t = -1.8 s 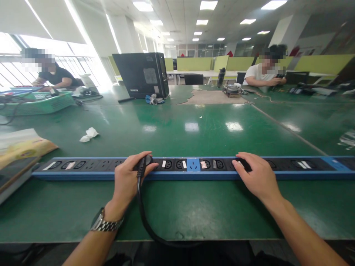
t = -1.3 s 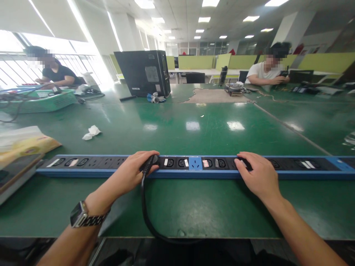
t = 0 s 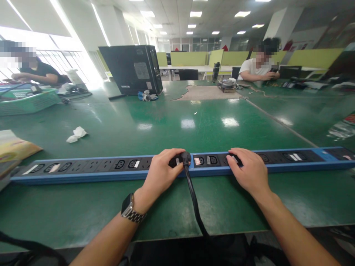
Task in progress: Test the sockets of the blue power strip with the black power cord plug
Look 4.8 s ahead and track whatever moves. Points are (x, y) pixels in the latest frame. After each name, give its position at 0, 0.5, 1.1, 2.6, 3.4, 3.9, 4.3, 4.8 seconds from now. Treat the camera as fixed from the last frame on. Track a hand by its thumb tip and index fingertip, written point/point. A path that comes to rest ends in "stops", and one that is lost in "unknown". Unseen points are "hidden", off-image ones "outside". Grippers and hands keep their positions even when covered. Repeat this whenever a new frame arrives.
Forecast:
black power cord with plug: (186, 158) (182, 156) (185, 159) (276, 138) (229, 159) (129, 151) (142, 160) (144, 163)
left hand: (185, 162)/(186, 154) (186, 160)/(185, 153) (187, 162)/(186, 154) (203, 169)/(196, 154) (221, 175)/(225, 152) (130, 160)/(130, 145) (139, 167)/(144, 154) (141, 170)/(145, 157)
right hand: (229, 157)/(229, 153) (230, 157)/(229, 153) (229, 157)/(229, 153) (264, 140)/(263, 137) (235, 165)/(230, 140) (229, 155)/(231, 146) (229, 156)/(231, 151) (230, 156)/(230, 152)

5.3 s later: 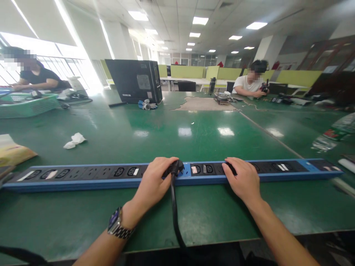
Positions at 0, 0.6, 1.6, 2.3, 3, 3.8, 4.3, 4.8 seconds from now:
black power cord with plug: (177, 167) (178, 164) (213, 169) (225, 165) (269, 157) (272, 163) (237, 150) (132, 159)
left hand: (172, 170)/(177, 161) (178, 168)/(181, 160) (210, 175)/(210, 158) (194, 179)/(188, 162) (184, 180)/(179, 159) (185, 182)/(181, 158) (192, 181)/(187, 151) (136, 166)/(128, 152)
right hand: (224, 164)/(224, 161) (224, 165)/(224, 161) (216, 168)/(213, 164) (220, 162)/(220, 166) (266, 155)/(269, 155) (263, 164)/(270, 163) (242, 153)/(242, 148) (224, 160)/(226, 156)

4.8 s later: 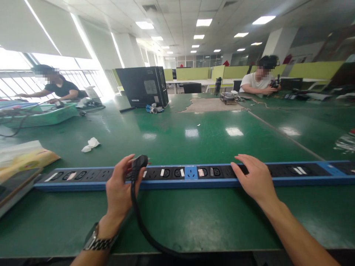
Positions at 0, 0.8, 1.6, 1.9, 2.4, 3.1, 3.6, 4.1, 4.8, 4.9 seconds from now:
black power cord with plug: (141, 162) (149, 165) (191, 170) (190, 171) (193, 161) (234, 168) (260, 148) (285, 165) (218, 168) (201, 170)
left hand: (145, 168)/(138, 155) (155, 171)/(151, 161) (193, 175)/(194, 167) (192, 175)/(193, 167) (195, 169)/(188, 155) (202, 182)/(196, 165) (202, 182)/(195, 164) (202, 182)/(194, 164) (208, 184)/(207, 159) (198, 177)/(204, 162)
right hand: (233, 163)/(235, 158) (234, 164)/(234, 164) (234, 165)/(234, 164) (234, 164)/(233, 164) (235, 159)/(233, 159) (231, 166)/(230, 170) (255, 151)/(255, 149) (284, 166)/(283, 164) (218, 171)/(214, 162) (201, 172)/(197, 158)

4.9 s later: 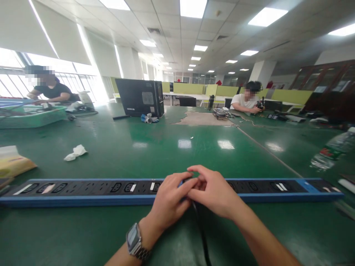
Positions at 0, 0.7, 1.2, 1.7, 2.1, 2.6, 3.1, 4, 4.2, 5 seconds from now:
black power cord with plug: (191, 185) (136, 185) (140, 187) (178, 182) (183, 187) (224, 181) (221, 183) (269, 184) (251, 183) (160, 177)
left hand: (189, 192)/(195, 177) (136, 189)/(141, 178) (140, 190)/(144, 181) (179, 184)/(183, 177) (179, 189)/(187, 184) (200, 187)/(200, 170) (200, 194)/(197, 180) (203, 197)/(198, 180) (203, 197)/(198, 179) (170, 179)/(163, 165)
right hand: (191, 186)/(189, 172) (213, 177)/(214, 179) (213, 178)/(214, 181) (214, 177)/(214, 181) (215, 175)/(214, 179) (221, 179)/(218, 179) (216, 183)/(215, 185) (266, 183)/(266, 182) unknown

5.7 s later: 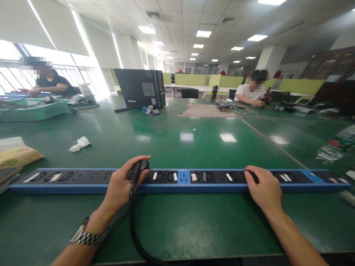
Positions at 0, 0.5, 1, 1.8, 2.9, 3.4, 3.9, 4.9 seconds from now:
black power cord with plug: (143, 166) (185, 174) (228, 175) (246, 161) (246, 165) (139, 154) (141, 177) (176, 173)
left hand: (153, 171)/(154, 160) (188, 179)/(188, 167) (211, 188)/(210, 162) (208, 186)/(204, 171) (216, 190)/(211, 158) (144, 162)/(140, 149) (145, 180)/(152, 168) (176, 177)/(177, 167)
right hand: (248, 172)/(245, 170) (249, 172)/(246, 169) (225, 172)/(222, 172) (243, 160)/(241, 161) (245, 167)/(245, 165) (241, 171)/(242, 166) (244, 172)/(244, 168) (245, 172)/(244, 167)

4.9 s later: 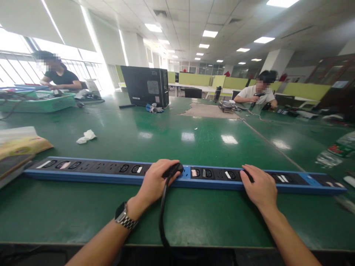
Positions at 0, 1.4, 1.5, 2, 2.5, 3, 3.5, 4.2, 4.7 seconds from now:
black power cord with plug: (177, 168) (226, 172) (223, 172) (264, 158) (270, 176) (215, 173) (143, 166) (182, 168) (193, 166)
left hand: (177, 172)/(177, 163) (201, 181)/(196, 168) (201, 181)/(197, 169) (201, 181)/(196, 167) (201, 181)/(197, 168) (210, 178)/(217, 162) (145, 172)/(146, 163) (184, 170)/(185, 163) (192, 170)/(197, 163)
right hand: (243, 172)/(242, 167) (223, 166)/(225, 172) (222, 167)/(225, 172) (262, 154)/(264, 158) (266, 171)/(267, 173) (230, 163)/(226, 157) (236, 168)/(235, 169) (231, 171)/(230, 169) (219, 171)/(218, 166)

